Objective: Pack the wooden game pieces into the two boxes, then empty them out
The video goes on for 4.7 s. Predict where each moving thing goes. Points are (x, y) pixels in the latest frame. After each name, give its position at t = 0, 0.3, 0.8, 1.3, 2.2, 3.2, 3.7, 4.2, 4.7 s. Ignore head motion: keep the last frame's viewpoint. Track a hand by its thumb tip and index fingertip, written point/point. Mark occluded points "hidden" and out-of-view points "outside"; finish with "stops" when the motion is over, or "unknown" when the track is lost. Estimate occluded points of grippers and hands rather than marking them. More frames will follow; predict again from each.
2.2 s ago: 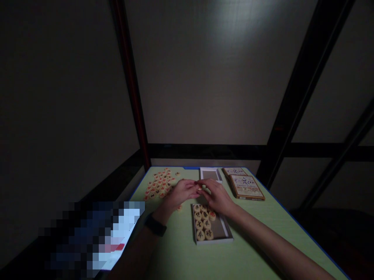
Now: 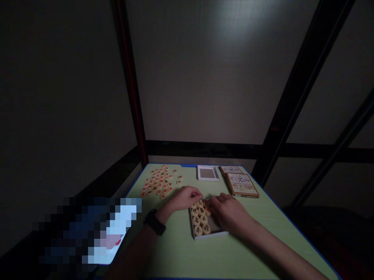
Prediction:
left hand: (202, 197)/(203, 200) (201, 197)/(203, 200) (161, 195)/(167, 193) (160, 194)/(166, 193) (149, 184)/(154, 185) (155, 186)/(159, 187) (156, 182)/(161, 182) (159, 180)/(163, 179) (160, 181)/(163, 182)
right hand: (217, 209)/(213, 208) (217, 208)/(214, 208) (204, 194)/(198, 195) (180, 195)/(176, 197) (173, 205)/(175, 201) (169, 178)/(163, 179) (168, 179)/(163, 177) (168, 179)/(164, 177) (169, 180)/(165, 181)

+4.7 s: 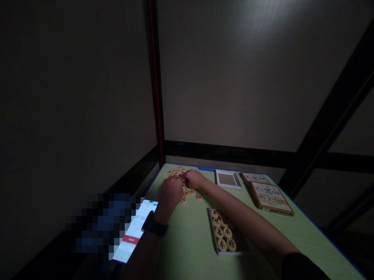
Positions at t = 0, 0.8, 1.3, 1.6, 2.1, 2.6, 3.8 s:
round wooden chess piece, red character: hidden hidden (225, 191) (225, 197) hidden hidden (242, 214)
round wooden chess piece, red character: hidden hidden hidden hidden hidden (199, 188) (211, 194)
left hand: (178, 183)/(180, 184) (209, 182)/(204, 181) (231, 194)/(223, 189) (229, 196)/(221, 194) (212, 186)/(206, 190) (207, 189)/(200, 185) (215, 201)/(213, 193)
right hand: (186, 182)/(182, 182) (206, 185)/(200, 185) (222, 193)/(215, 191) (223, 203)/(217, 204) (211, 184)/(202, 181) (182, 170)/(179, 170) (243, 219)/(236, 215)

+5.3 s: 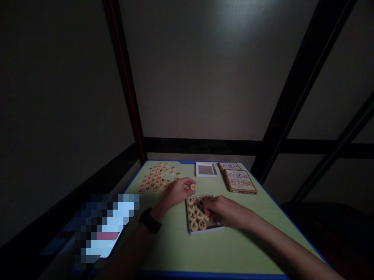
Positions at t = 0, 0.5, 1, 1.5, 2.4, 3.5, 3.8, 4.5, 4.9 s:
round wooden chess piece, red character: (193, 187) (197, 191) (206, 207) (207, 213) (206, 209) (205, 206) (206, 206) hidden hidden
left hand: (194, 192)/(195, 186) (201, 200)/(198, 188) (204, 213)/(207, 194) (199, 196)/(201, 188) (198, 191)/(198, 186) (197, 186)/(196, 183) (196, 185)/(196, 182) (150, 189)/(157, 187) (154, 186)/(158, 189)
right hand: (216, 217)/(210, 219) (211, 202)/(201, 197) (211, 212)/(205, 212) (213, 219)/(208, 215) (218, 214)/(207, 209) (212, 206)/(206, 204) (213, 206)/(206, 204) (214, 191)/(209, 191) (215, 198)/(210, 199)

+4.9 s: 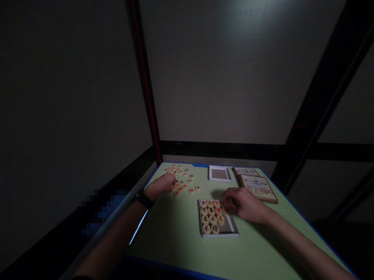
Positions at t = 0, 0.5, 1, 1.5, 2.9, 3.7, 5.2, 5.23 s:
round wooden chess piece, red character: hidden hidden hidden hidden (230, 211) (227, 222) hidden hidden
round wooden chess piece, red character: hidden hidden hidden hidden (211, 188) (213, 190) (216, 194) (216, 194)
left hand: (169, 187)/(172, 190) (169, 189)/(172, 192) (173, 190)/(176, 192) (176, 193)/(180, 196) (210, 193)/(214, 187) (215, 196)/(216, 189) (219, 204)/(220, 189) (220, 205)/(221, 188)
right hand: (229, 203)/(223, 204) (228, 201)/(225, 206) (225, 199)/(225, 206) (225, 199)/(226, 206) (237, 216)/(225, 215) (238, 226)/(230, 232) (231, 211)/(221, 202) (232, 209)/(220, 199)

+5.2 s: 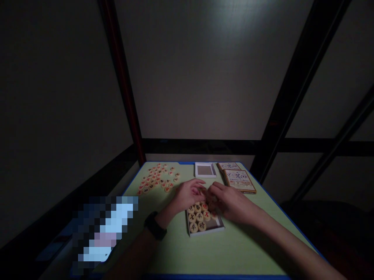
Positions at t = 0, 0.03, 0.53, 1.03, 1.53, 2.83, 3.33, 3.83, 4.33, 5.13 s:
round wooden chess piece, red character: (202, 191) (202, 191) (202, 191) (203, 192) (204, 193) (208, 202) (214, 212) (211, 214) (208, 212) hidden
left hand: (205, 200)/(206, 185) (206, 202)/(206, 185) (203, 199)/(205, 188) (205, 199)/(207, 190) (205, 200)/(207, 191) (211, 212)/(211, 192) (215, 227)/(213, 204) (214, 224)/(212, 208) (211, 221)/(210, 208) (191, 193)/(199, 185)
right hand: (217, 206)/(207, 199) (217, 204)/(206, 196) (216, 214)/(215, 211) (217, 215)/(210, 210) (220, 217)/(216, 213) (213, 207)/(203, 206) (226, 213)/(220, 218) (223, 215)/(216, 218) (221, 215)/(214, 214) (215, 219)/(207, 214)

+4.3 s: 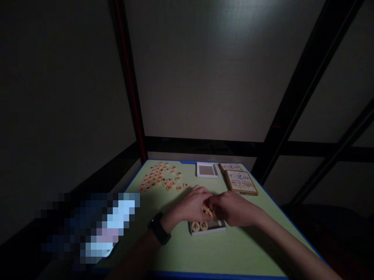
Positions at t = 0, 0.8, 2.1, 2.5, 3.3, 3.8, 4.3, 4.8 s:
left hand: (212, 220)/(212, 208) (193, 192)/(201, 185) (164, 187)/(169, 185) (157, 187)/(163, 183) (178, 189)/(181, 187) (177, 190)/(180, 188) (173, 191)/(177, 186) (175, 191)/(177, 189)
right hand: (223, 215)/(216, 214) (216, 218)/(209, 213) (182, 189)/(178, 187) (187, 186)/(184, 182) (176, 171)/(176, 174) (172, 174)/(171, 175) (183, 174)/(181, 175) (184, 179)/(177, 179)

